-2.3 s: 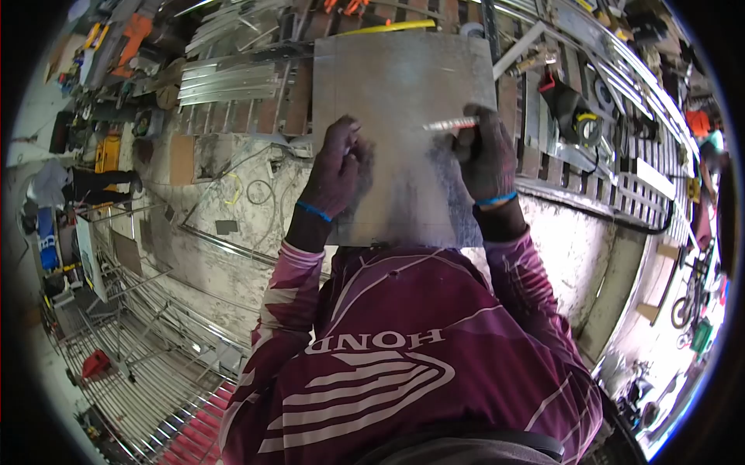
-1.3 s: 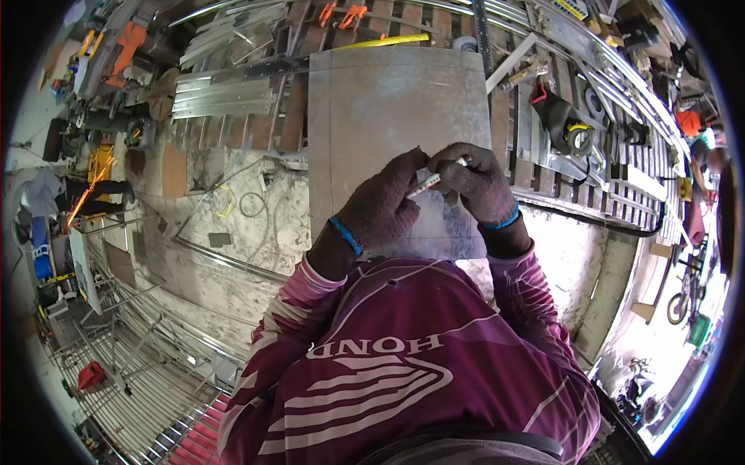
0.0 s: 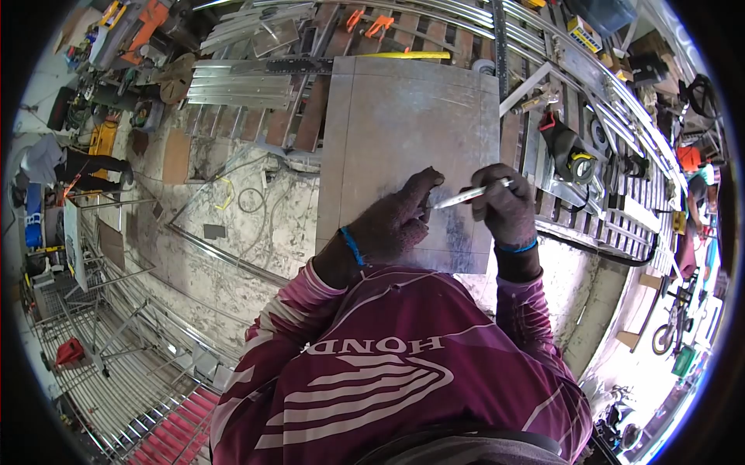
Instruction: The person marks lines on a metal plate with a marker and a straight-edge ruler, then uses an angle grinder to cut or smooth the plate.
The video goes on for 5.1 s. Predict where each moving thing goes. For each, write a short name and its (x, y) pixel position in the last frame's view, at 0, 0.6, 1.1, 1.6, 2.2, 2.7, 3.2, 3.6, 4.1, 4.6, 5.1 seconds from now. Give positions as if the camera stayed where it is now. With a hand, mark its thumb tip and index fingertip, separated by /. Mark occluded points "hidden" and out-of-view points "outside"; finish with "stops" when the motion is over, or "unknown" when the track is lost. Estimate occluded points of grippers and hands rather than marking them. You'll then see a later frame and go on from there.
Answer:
square metal plate: (410, 157) (410, 157) (410, 157) (410, 157) (410, 157) (410, 157) (410, 157) (410, 157) (410, 157) (405, 173) (402, 167)
white marker pen: (468, 195) (451, 204) (443, 214) (440, 214) (445, 221) (438, 232) (465, 188) (454, 193) (520, 219) (494, 238) (484, 233)
left hand: (417, 225)/(439, 175) (422, 208)/(432, 172) (434, 215)/(438, 204) (433, 198)/(435, 191) (437, 211)/(438, 204) (426, 235)/(417, 233) outside/(489, 417) outside (315, 223)/(314, 212) (333, 218)/(328, 229) (332, 218)/(321, 203)
right hand: (491, 188)/(477, 180) (472, 202)/(460, 195) (453, 225)/(446, 211) (446, 227)/(441, 216) (447, 233)/(445, 224) (444, 237)/(439, 231) (473, 203)/(468, 199) (466, 208)/(460, 204) (509, 228)/(508, 231) (477, 241)/(484, 246) (472, 241)/(487, 246)

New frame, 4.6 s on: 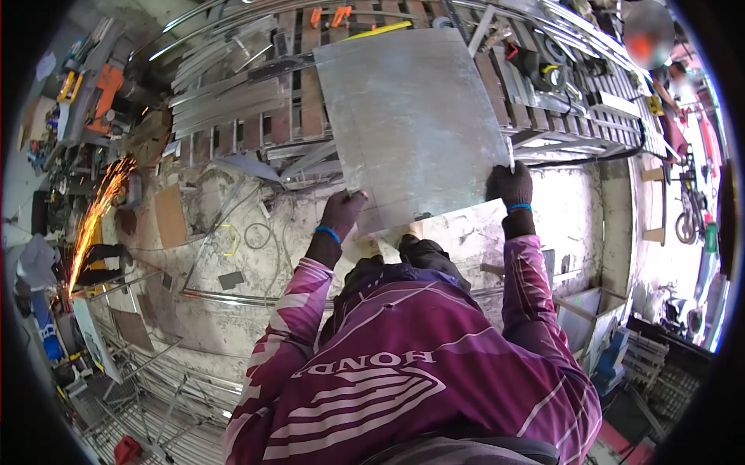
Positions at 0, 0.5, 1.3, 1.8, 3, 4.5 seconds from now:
white marker pen: (511, 158) (501, 154) (491, 151) (492, 149) stops
left hand: (361, 191)/(360, 205) (361, 191)/(344, 184) (387, 182)/(366, 145) (382, 177)/(370, 148) (382, 167)/(377, 155) (377, 166)/(374, 154)
right hand: (498, 166)/(505, 170) (495, 164)/(508, 165) (485, 157)/(487, 140) stops

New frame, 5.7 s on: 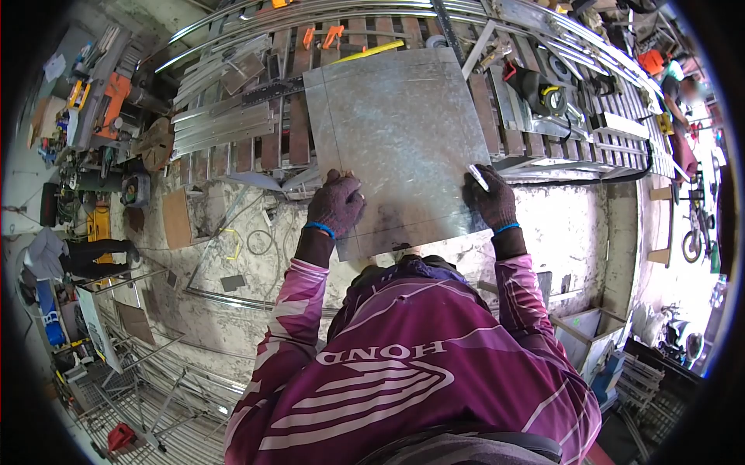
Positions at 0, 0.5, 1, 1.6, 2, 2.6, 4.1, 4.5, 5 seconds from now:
white marker pen: (480, 178) (479, 178) (479, 177) (479, 178) (479, 178) (479, 178) (507, 187) stops
left hand: (358, 196)/(357, 186) (358, 195)/(357, 186) (358, 196)/(356, 185) (357, 193)/(355, 186) (357, 194)/(355, 184) (358, 195)/(356, 186) (344, 217)/(347, 212) (347, 219)/(351, 218) (350, 219)/(352, 221)
right hand: (471, 185)/(474, 172) (470, 185)/(473, 174) (473, 185)/(472, 173) (469, 184)/(472, 172) (469, 184)/(472, 171) (469, 184)/(472, 172) (497, 193)/(493, 194) (492, 198)/(489, 201) (491, 197)/(491, 202)

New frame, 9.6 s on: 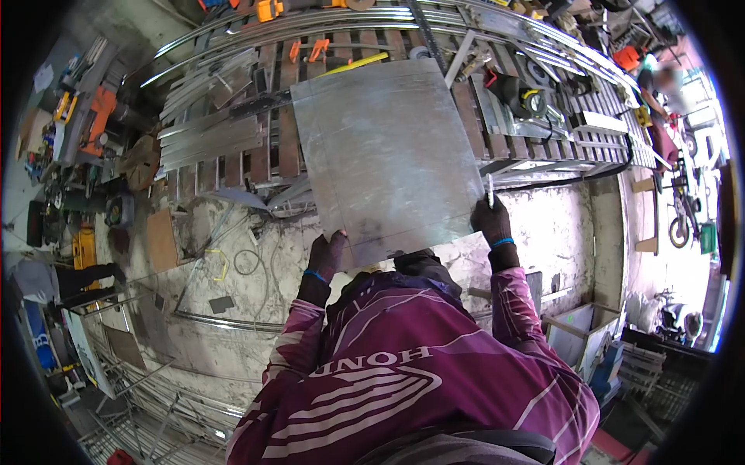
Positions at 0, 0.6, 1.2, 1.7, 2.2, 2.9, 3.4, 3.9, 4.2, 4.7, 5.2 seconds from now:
white marker pen: (490, 193) (490, 193) (490, 192) (490, 192) (491, 192) (491, 192) (492, 192) (492, 192) (493, 191) (490, 192) (486, 171)
right hand: (480, 201)/(479, 204) (479, 201)/(476, 204) (478, 201)/(478, 205) (479, 201)/(477, 205) (478, 200)/(480, 203) (476, 202)/(479, 202) (478, 202)/(480, 203) (478, 201)/(481, 204) (478, 200)/(481, 204) (478, 200)/(479, 204) (476, 182)/(473, 186)

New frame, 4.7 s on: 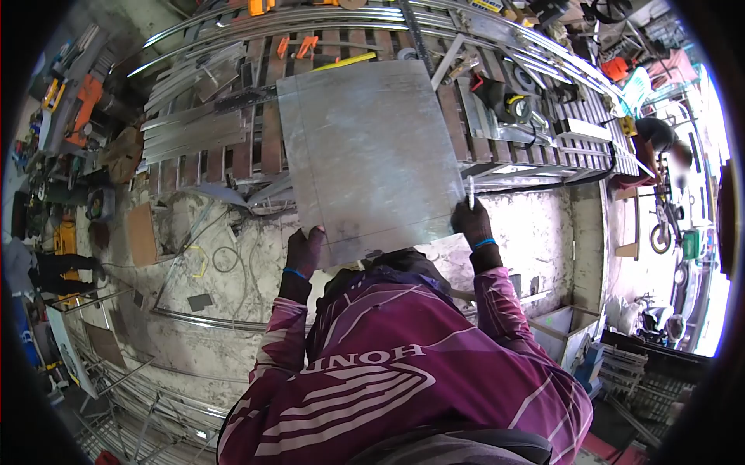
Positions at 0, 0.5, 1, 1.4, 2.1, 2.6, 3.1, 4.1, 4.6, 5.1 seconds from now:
white marker pen: (471, 194) (468, 174) (465, 182) (457, 194) (466, 175) (439, 148) (411, 162) (450, 126) (461, 113) (459, 119)
left hand: (319, 228)/(321, 228) (315, 224)/(316, 227) (304, 226)/(306, 232) (300, 201)/(276, 188) (385, 129)/(375, 106) (390, 130)/(388, 108) (402, 158)/(405, 161) (392, 137)/(392, 145) (368, 126)/(361, 103) (363, 131)/(356, 104)
right hand: (459, 202)/(460, 206) (458, 184)/(455, 188) (456, 191)/(454, 189) (450, 202)/(448, 205) (457, 179)/(455, 187) (443, 160)/(444, 147) (418, 165)/(416, 162) (457, 133)/(446, 135) (465, 122)/(460, 128) (464, 128)/(468, 124)

